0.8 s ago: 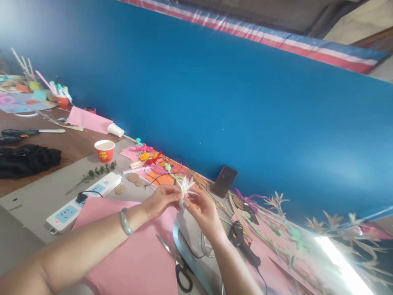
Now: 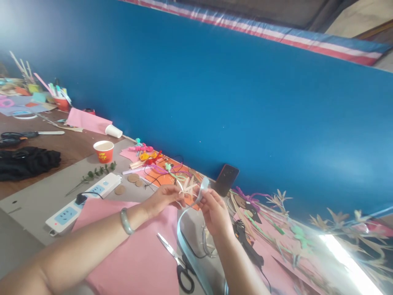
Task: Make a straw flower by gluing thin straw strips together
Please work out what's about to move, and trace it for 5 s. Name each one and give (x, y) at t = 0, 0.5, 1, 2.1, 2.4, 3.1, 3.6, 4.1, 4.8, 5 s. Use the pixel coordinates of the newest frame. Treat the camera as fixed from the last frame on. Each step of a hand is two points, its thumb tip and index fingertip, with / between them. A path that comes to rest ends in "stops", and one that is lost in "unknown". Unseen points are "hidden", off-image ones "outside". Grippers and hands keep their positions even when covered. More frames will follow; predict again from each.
light blue satin ribbon: (184, 244) (187, 249) (190, 253) (190, 251) (189, 248) (188, 249) (190, 251) (190, 252) (193, 258) (193, 261)
left hand: (186, 195)/(186, 199) (187, 201)/(186, 208) (187, 199)/(185, 204) (187, 195)/(187, 198) (187, 194)/(187, 196) (186, 194)/(186, 197) (188, 196)/(188, 200) (186, 195)/(188, 201) (187, 197)/(186, 203) (186, 199)/(184, 202)
right hand: (203, 189)/(203, 193) (193, 196)/(194, 200) (188, 199)/(185, 202) (189, 198)/(186, 199) (187, 197)/(186, 195) (186, 197)/(187, 193) (189, 195)/(189, 195) (189, 193)/(188, 195) (187, 195)/(188, 195) (186, 195)/(186, 198)

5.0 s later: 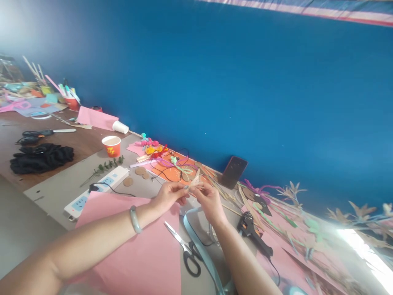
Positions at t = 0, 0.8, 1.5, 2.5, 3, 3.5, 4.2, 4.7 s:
pale straw flower: (194, 181) (190, 182) (191, 184) (188, 181) (183, 179) (184, 181) (191, 182) (194, 179)
light blue satin ribbon: (199, 247) (199, 249) (199, 248) (198, 244) (207, 261) (208, 270) (196, 268) (222, 267)
black hot glue gun: (254, 234) (254, 234) (254, 234) (254, 234) (254, 234) (251, 231) (258, 223) (239, 217)
left hand: (191, 189)/(190, 193) (188, 189)/(187, 193) (190, 193)/(188, 197) (184, 188)/(186, 190) (181, 186)/(180, 188) (181, 187)/(182, 188) (188, 190)/(187, 192) (192, 183)/(191, 187)
right hand: (191, 186)/(191, 189) (188, 187)/(189, 185) (189, 187)/(191, 189) (186, 189)/(186, 191) (236, 159)/(234, 156) (258, 242)/(257, 237) (257, 230)/(264, 224) unknown

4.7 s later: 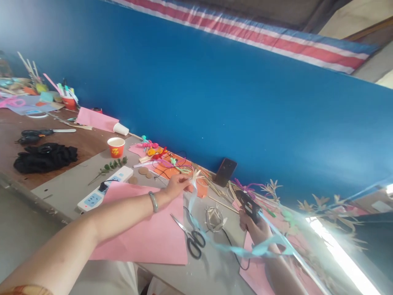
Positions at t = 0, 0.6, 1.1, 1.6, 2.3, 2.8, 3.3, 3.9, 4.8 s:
pale straw flower: (195, 177) (191, 176) (184, 172) (185, 176) (190, 175) stops
light blue satin ribbon: (221, 247) (198, 239) (206, 250) (208, 253) (202, 244) (200, 234) (203, 235) (200, 233) (199, 233)
black hot glue gun: (233, 208) (211, 200) (263, 198) (300, 210) (205, 195) (199, 191) stops
left hand: (194, 180)/(193, 184) (189, 181)/(188, 184) (183, 176)/(182, 178) (186, 180)/(185, 182) (187, 180)/(188, 183) (190, 181)/(190, 183) (190, 181)/(189, 183) (190, 182)/(190, 186) (189, 184)/(189, 188)

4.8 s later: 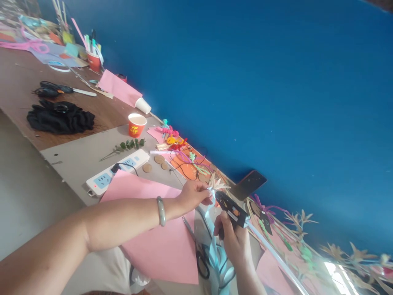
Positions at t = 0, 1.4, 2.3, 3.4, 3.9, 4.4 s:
light blue satin ribbon: (217, 258) (216, 257) (218, 257) (220, 258) (221, 261) (225, 266)
black hot glue gun: (232, 211) (232, 211) (232, 212) (231, 212) (229, 213) (241, 223)

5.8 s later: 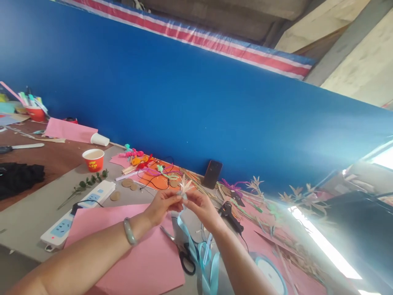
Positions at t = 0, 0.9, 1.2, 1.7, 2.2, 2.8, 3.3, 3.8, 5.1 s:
pale straw flower: (184, 187) (187, 192) (187, 192) (188, 193) (188, 194) (188, 195) (188, 195) (187, 193) (185, 190)
right hand: (183, 199)/(179, 196) (186, 195)/(185, 197) (187, 195)/(186, 200) (187, 194)/(187, 200) (186, 196)/(187, 201) (186, 196)/(186, 202) (185, 198)/(186, 204) (186, 200)/(183, 202) (184, 199)/(183, 202)

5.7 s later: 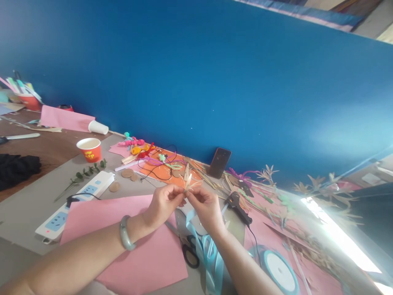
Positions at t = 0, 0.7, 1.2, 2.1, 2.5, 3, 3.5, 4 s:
light blue satin ribbon: (209, 252) (211, 256) (211, 260) (210, 258) (211, 257) (212, 257) (213, 260) (212, 267)
left hand: (187, 193)/(185, 194) (186, 190)/(183, 191) (182, 194)/(181, 195) (184, 197)/(187, 196) (187, 189)/(186, 194) (186, 193)/(184, 198) (186, 195)/(184, 200) (180, 198)/(177, 206)

